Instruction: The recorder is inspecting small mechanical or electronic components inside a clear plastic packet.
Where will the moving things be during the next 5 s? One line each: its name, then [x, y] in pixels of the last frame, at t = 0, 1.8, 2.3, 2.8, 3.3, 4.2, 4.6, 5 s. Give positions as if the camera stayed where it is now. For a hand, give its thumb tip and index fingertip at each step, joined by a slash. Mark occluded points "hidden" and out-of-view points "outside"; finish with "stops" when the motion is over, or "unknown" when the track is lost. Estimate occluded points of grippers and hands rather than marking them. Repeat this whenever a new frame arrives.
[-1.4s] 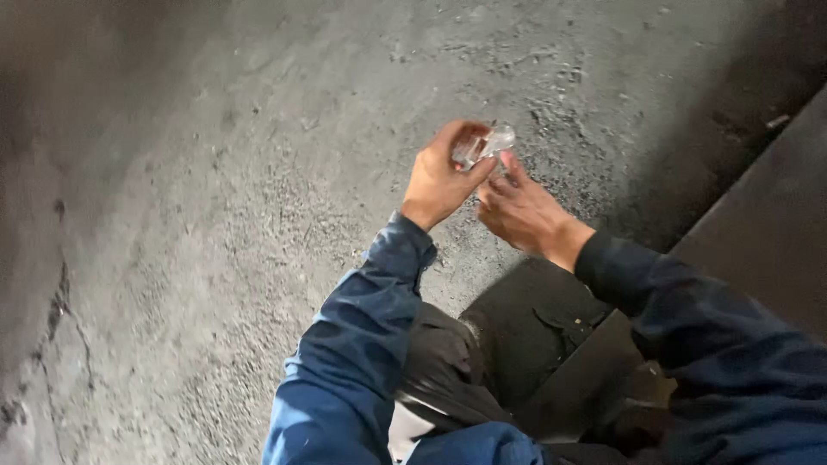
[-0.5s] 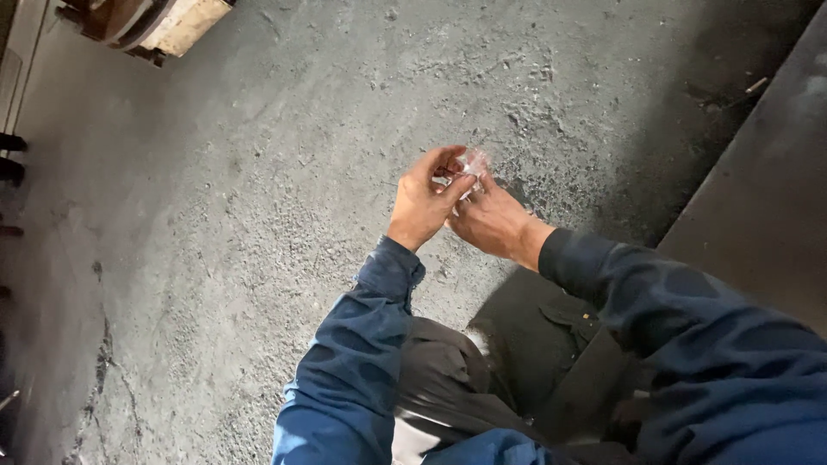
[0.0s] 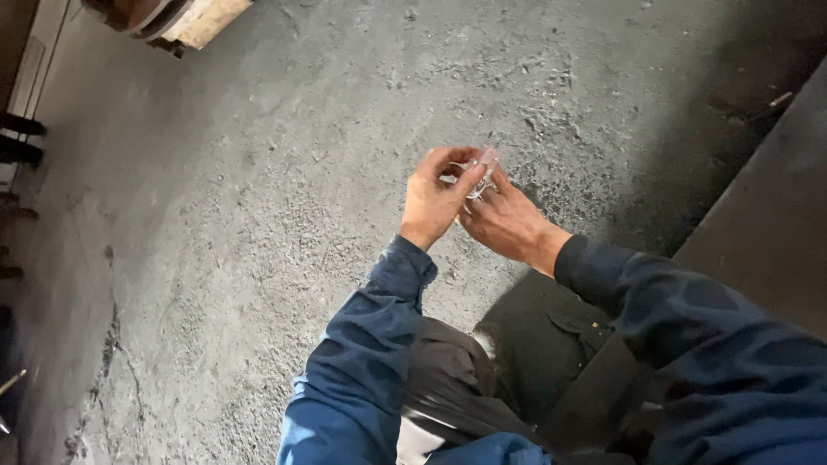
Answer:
small clear packet-like clump: [476, 174] [519, 126] [515, 128] [509, 143] [500, 146] [504, 136] stops
left hand: [480, 170]/[473, 154] [519, 137]/[521, 109] [519, 136]/[523, 112] [502, 130]/[508, 103] [489, 127]/[494, 105] [490, 119]/[497, 100] [491, 117]/[496, 101] [485, 117]/[492, 100]

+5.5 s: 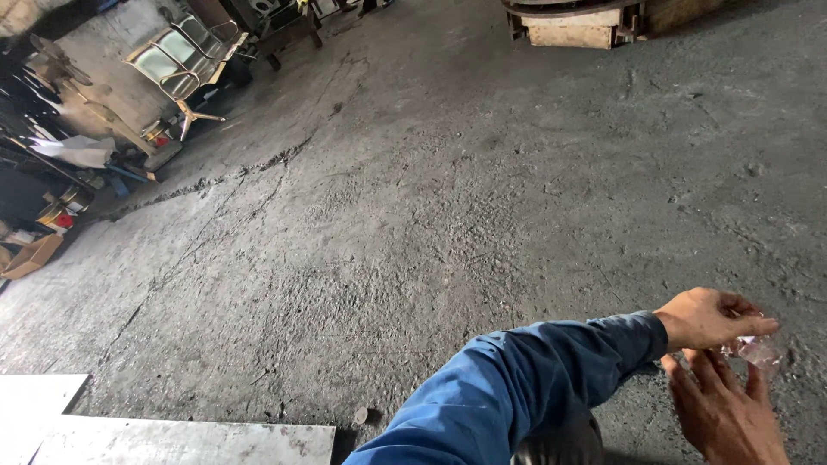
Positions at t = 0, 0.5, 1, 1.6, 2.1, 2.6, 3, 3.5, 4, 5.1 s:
small clear packet-like clump: [749, 349] [751, 366] [753, 381] [764, 366] [758, 364] [775, 359] [764, 342] [754, 352] [774, 358] [766, 343]
left hand: [766, 326]/[758, 320] [764, 347]/[769, 334] [769, 368]/[782, 363] [770, 355]/[793, 353] [763, 346]/[783, 336] [769, 369]/[783, 341] [767, 355]/[771, 327] [770, 357]/[775, 336] [774, 368]/[791, 346] [777, 357]/[779, 328]
right hand: [681, 396]/[670, 355] [686, 398]/[672, 363] [686, 393]/[667, 358] [691, 389]/[672, 361] [691, 393]/[673, 360] [693, 390]/[680, 359] [697, 398]/[682, 365] [691, 398]/[674, 363] [697, 400]/[681, 363] [698, 409]/[682, 374]

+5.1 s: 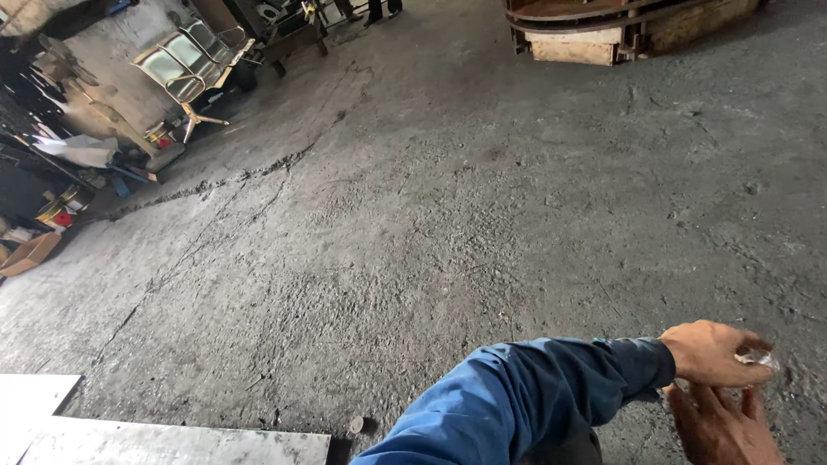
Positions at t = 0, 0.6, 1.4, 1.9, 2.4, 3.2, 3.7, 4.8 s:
small clear packet-like clump: [759, 360] [761, 378] [770, 388] [762, 368] [705, 337] [670, 330] [666, 334] [674, 360]
left hand: [769, 375]/[772, 346] [766, 406]/[787, 365] [770, 416]/[784, 378] [771, 385]/[775, 359] [726, 311]/[719, 322] [688, 310]/[678, 311] [685, 318]/[675, 318] [686, 372]/[673, 347]
right hand: [690, 423]/[676, 389] [689, 420]/[681, 381] [726, 408]/[718, 372] [690, 419]/[677, 385] [676, 394]/[663, 371] [732, 385]/[742, 372] [742, 388]/[741, 355] [744, 384]/[756, 362]

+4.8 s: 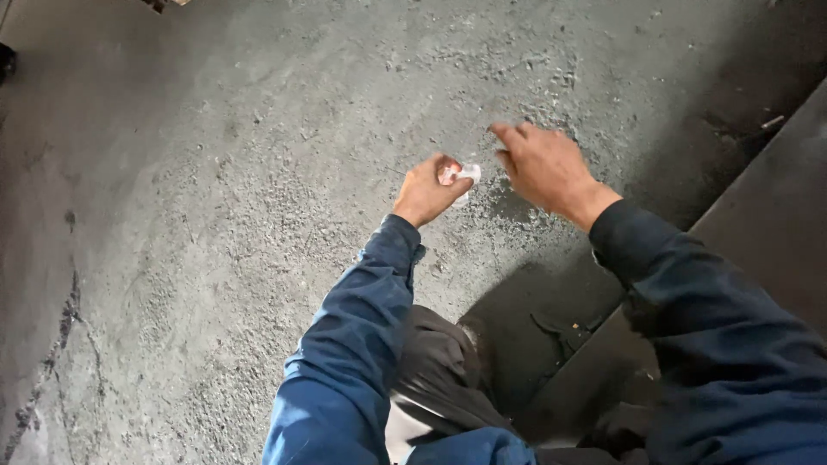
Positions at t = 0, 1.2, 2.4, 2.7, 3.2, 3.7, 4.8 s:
small clear packet-like clump: [460, 178] [516, 157] [513, 91] [509, 92] [505, 97] [502, 100] [495, 108]
left hand: [470, 182]/[454, 167] [508, 158]/[509, 129] [518, 152]/[532, 138] [519, 153]/[529, 145] [524, 158]/[524, 153] [524, 157]/[525, 149] [519, 168]/[512, 153]
right hand: [499, 157]/[495, 129] [522, 118]/[516, 132] [530, 98]/[514, 120] [521, 98]/[514, 117] [517, 104]/[515, 123] [510, 108]/[512, 123] [503, 112]/[510, 112]

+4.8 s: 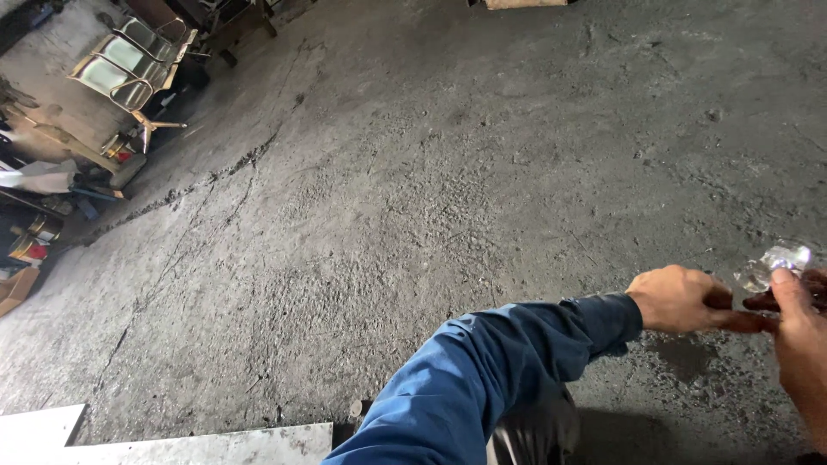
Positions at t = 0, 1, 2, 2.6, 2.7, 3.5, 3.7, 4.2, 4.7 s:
small clear packet-like clump: [775, 267] [714, 280] [728, 292] [727, 300] [719, 292] [692, 265] [698, 274] [736, 317] [738, 324]
left hand: [749, 329]/[733, 310] [746, 289]/[724, 280] [746, 289]/[745, 296] [736, 277]/[727, 275] [728, 277]/[725, 263] [695, 265]/[695, 250] [700, 277]/[700, 259] [741, 333]/[754, 296] [741, 334]/[754, 308]
right hand: [786, 276]/[785, 280] [778, 278]/[780, 282] [717, 300]/[760, 260] [710, 307]/[754, 266] [701, 311]/[741, 269] [687, 352]/[695, 353] [683, 354]/[692, 354] [673, 364]/[666, 346] [726, 351]/[708, 330]

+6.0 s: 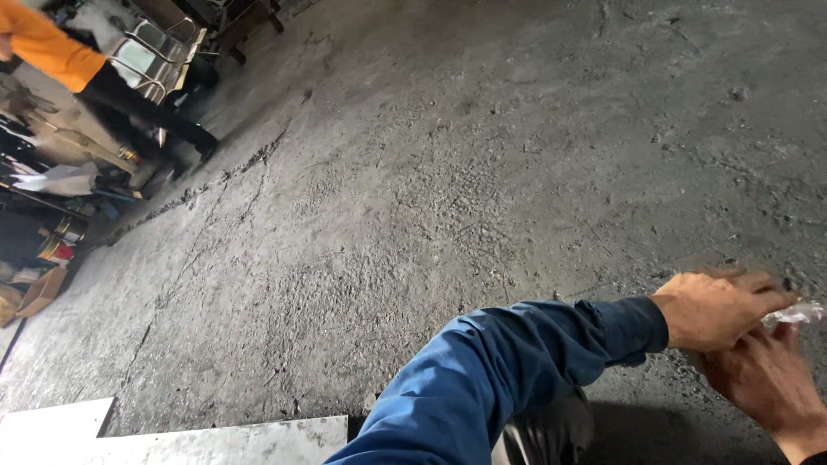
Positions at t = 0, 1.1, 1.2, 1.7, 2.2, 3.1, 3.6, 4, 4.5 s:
small clear packet-like clump: [788, 314] [759, 313] [759, 315] [776, 305] [770, 311] [762, 320] [755, 330] stops
left hand: [753, 328]/[797, 299] [743, 321]/[763, 301] [742, 321]/[762, 301] [758, 324]/[773, 291] [763, 329]/[757, 312] [762, 329]/[769, 300] [759, 337]/[759, 308] stops
right hand: [708, 358]/[702, 336] [682, 351]/[676, 329] [680, 351]/[672, 323] [699, 367]/[684, 352] [657, 352]/[640, 329] [681, 356]/[678, 347] [669, 358]/[664, 353] [669, 363]/[663, 355] [666, 361]/[657, 350]

